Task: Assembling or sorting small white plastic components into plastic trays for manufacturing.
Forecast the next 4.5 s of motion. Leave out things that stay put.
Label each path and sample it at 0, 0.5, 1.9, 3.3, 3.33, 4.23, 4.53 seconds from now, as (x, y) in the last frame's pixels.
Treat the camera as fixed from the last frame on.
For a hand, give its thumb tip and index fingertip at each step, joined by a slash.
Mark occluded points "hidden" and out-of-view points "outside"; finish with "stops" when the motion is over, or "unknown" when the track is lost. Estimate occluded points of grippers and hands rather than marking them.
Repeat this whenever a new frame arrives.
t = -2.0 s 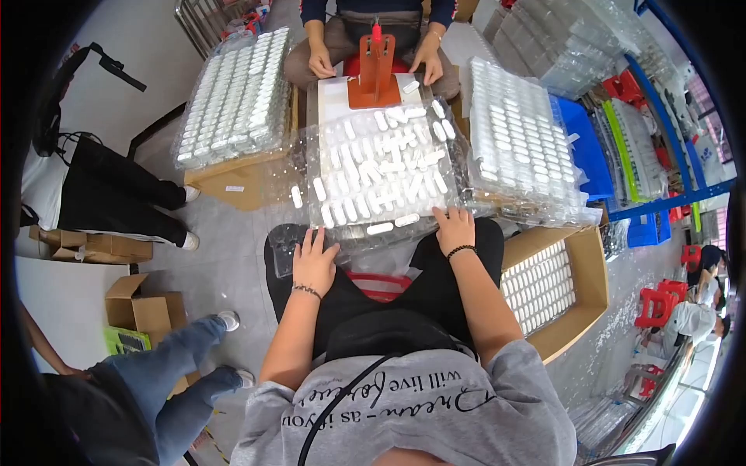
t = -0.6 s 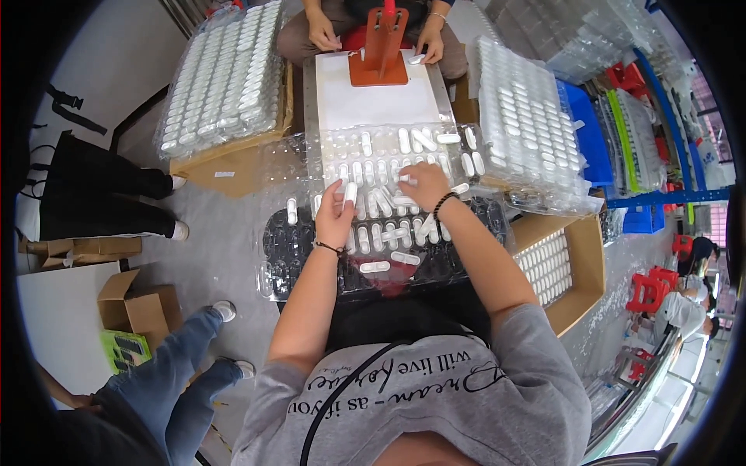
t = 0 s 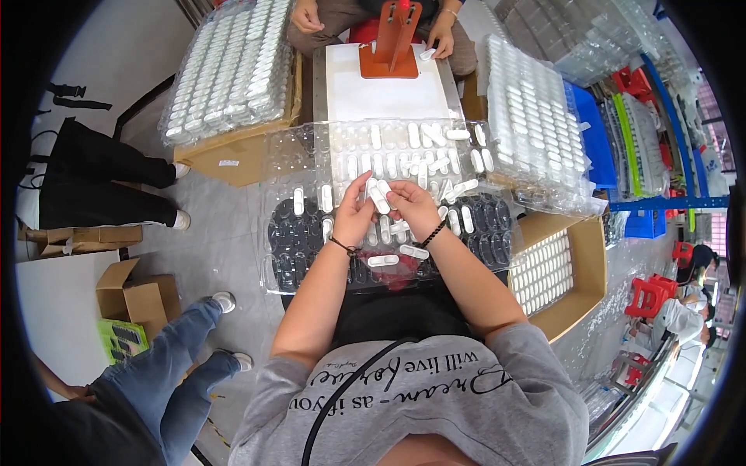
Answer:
white oblong plastic shell: (373, 190) (367, 198) (380, 203) (399, 105) (399, 105) hidden hidden
white oblong plastic shell: (382, 196) (394, 189) (386, 201) (399, 105) (399, 105) hidden hidden
left hand: (372, 202)/(369, 176) (370, 206)/(364, 182) (377, 209)/(382, 195) (380, 209)/(377, 196) (380, 209)/(377, 196) (372, 196)/(369, 185) (370, 196)/(371, 186)
right hand: (389, 198)/(386, 190) (399, 196)/(399, 190) (393, 209)/(391, 199) (419, 182)/(415, 169) (418, 183)/(414, 169) (406, 156)/(412, 149) (404, 165)/(407, 161)

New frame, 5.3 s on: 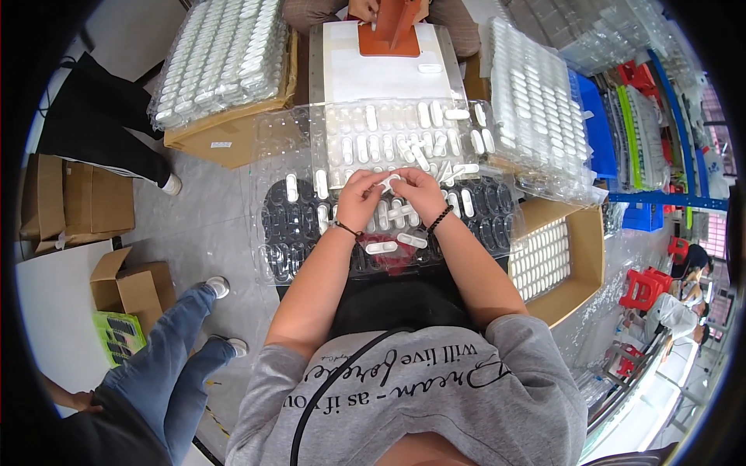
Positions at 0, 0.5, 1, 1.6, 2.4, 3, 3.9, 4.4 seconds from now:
white oblong plastic shell: (386, 181) (387, 181) (387, 183) (387, 182) (403, 84) stops
white oblong plastic shell: (392, 178) (390, 179) (390, 182) (389, 181) (403, 84) stops
left hand: (380, 191)/(386, 178) (381, 189)/(381, 179) (379, 192)/(381, 179) (377, 192)/(379, 180) (385, 195)/(379, 176) (379, 190)/(381, 178) (375, 176)/(372, 164) (379, 181)/(377, 163)
right hand: (396, 182)/(392, 177) (396, 191)/(390, 178) (394, 192)/(390, 179) (394, 190)/(390, 180) (412, 88)/(409, 87) (422, 131)/(423, 124) (421, 168)/(422, 160) (423, 168)/(419, 157)

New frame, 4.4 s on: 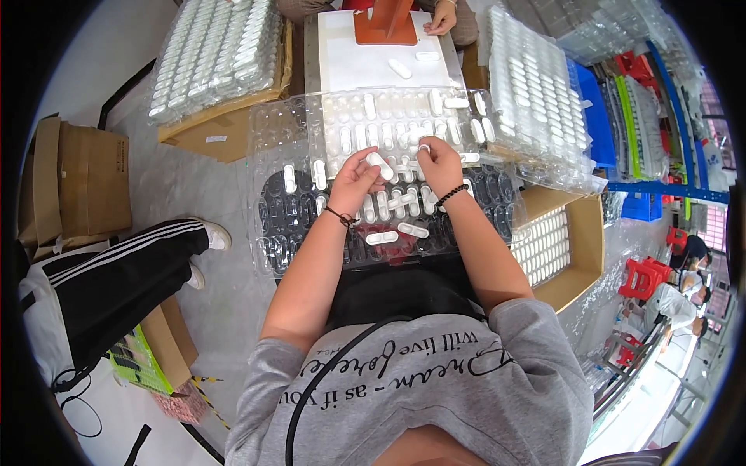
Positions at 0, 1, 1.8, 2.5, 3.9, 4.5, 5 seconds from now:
white oblong plastic shell: (380, 165) (373, 159) (380, 167) (383, 173) (403, 65) stops
white oblong plastic shell: (423, 149) (391, 162) (385, 165) (385, 171) (403, 65) stops
white oblong plastic shell: hidden hidden hidden hidden (398, 141) (396, 161) (385, 171)
left hand: (378, 170)/(375, 152) (373, 167)/(376, 151) (376, 175)/(379, 165) (377, 180)/(384, 170) (372, 166)/(371, 155) (377, 172)/(374, 153) (381, 173)/(380, 154)
right hand: (422, 156)/(418, 145) (399, 167)/(400, 162) (392, 172)/(391, 163) (392, 178)/(392, 171) (401, 150)/(394, 141) (400, 160)/(396, 158) (391, 177)/(390, 170)

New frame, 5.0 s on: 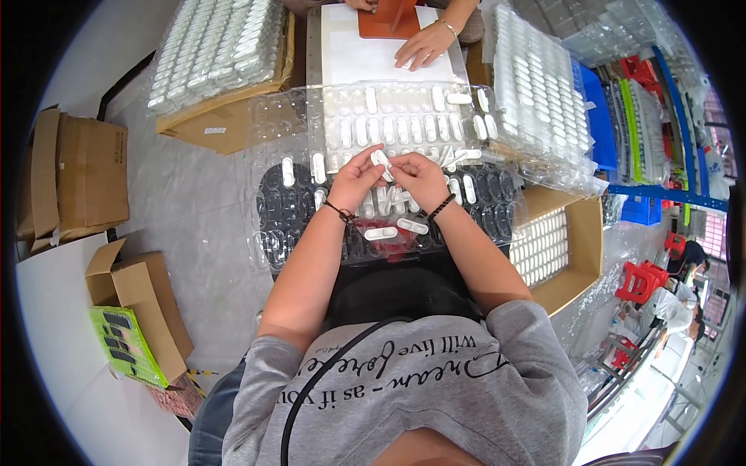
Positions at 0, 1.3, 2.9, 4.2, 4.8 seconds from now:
white oblong plastic shell: (380, 162) (401, 96) hidden hidden hidden
white oblong plastic shell: (386, 167) (401, 96) hidden hidden hidden
white oblong plastic shell: hidden hidden (333, 143) (139, 314) (132, 335)
white oblong plastic shell: hidden hidden (363, 141) (401, 131) (446, 130)
left hand: (381, 169)/(381, 149) (372, 161)/(372, 151) (339, 137)/(346, 136) (141, 307)/(137, 332) (136, 327)/(130, 343)
right hand: (392, 173)/(391, 166) (403, 106)/(408, 103) (367, 134)/(366, 129) (404, 139)/(403, 126) (450, 141)/(445, 130)

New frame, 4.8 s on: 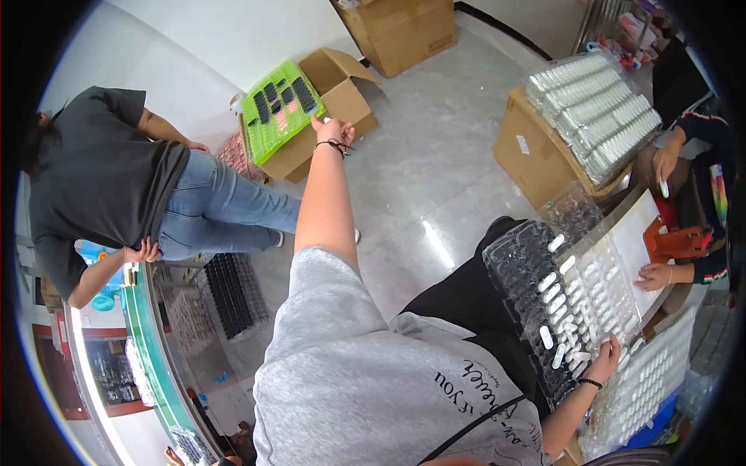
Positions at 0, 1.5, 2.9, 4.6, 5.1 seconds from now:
white oblong plastic shell: (328, 120) (523, 247) (546, 312) (552, 305) (562, 318)
white oblong plastic shell: (612, 339) (605, 325) (549, 315) (553, 306) (562, 318)
left hand: (342, 124)/(315, 119) (522, 236)/(534, 233) (550, 326)/(572, 298) (550, 325)/(569, 298) (549, 338)/(559, 316)
right hand: (606, 346)/(611, 339) (595, 322)/(599, 319) (558, 333)/(571, 337) (560, 329)/(570, 340) (557, 338)/(559, 334)

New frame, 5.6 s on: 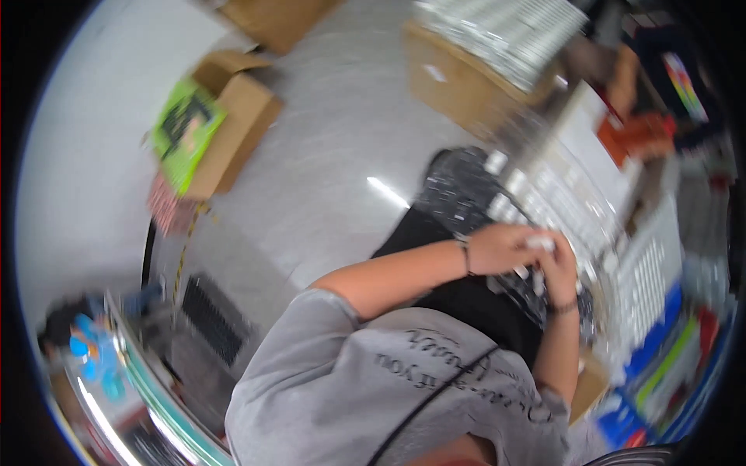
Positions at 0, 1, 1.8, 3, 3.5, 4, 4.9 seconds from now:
clear plastic tray of white parts: (525, 221) (528, 230) (511, 247) stops
white oblong plastic shell: (540, 243) (598, 173) (598, 173) hidden hidden hidden hidden
white oblong plastic shell: (540, 243) (598, 173) (598, 173) hidden hidden hidden hidden
white oblong plastic shell: hidden hidden (525, 254) (531, 232) (529, 235) (530, 237) (537, 239)
white oblong plastic shell: hidden hidden hidden (569, 260) (567, 253) (575, 256) (540, 246)
left hand: (537, 256)/(536, 250) (507, 242)/(515, 228) (532, 267)/(536, 262) (535, 230)/(541, 222) (534, 235)/(539, 226) (535, 231)/(540, 226) (529, 242)/(544, 231)
right hand: (538, 252)/(541, 236) (603, 236)/(609, 233) (585, 249)/(584, 254) (564, 262)/(571, 261) (563, 258)/(568, 262) (577, 258)/(576, 255) (541, 253)/(540, 250)

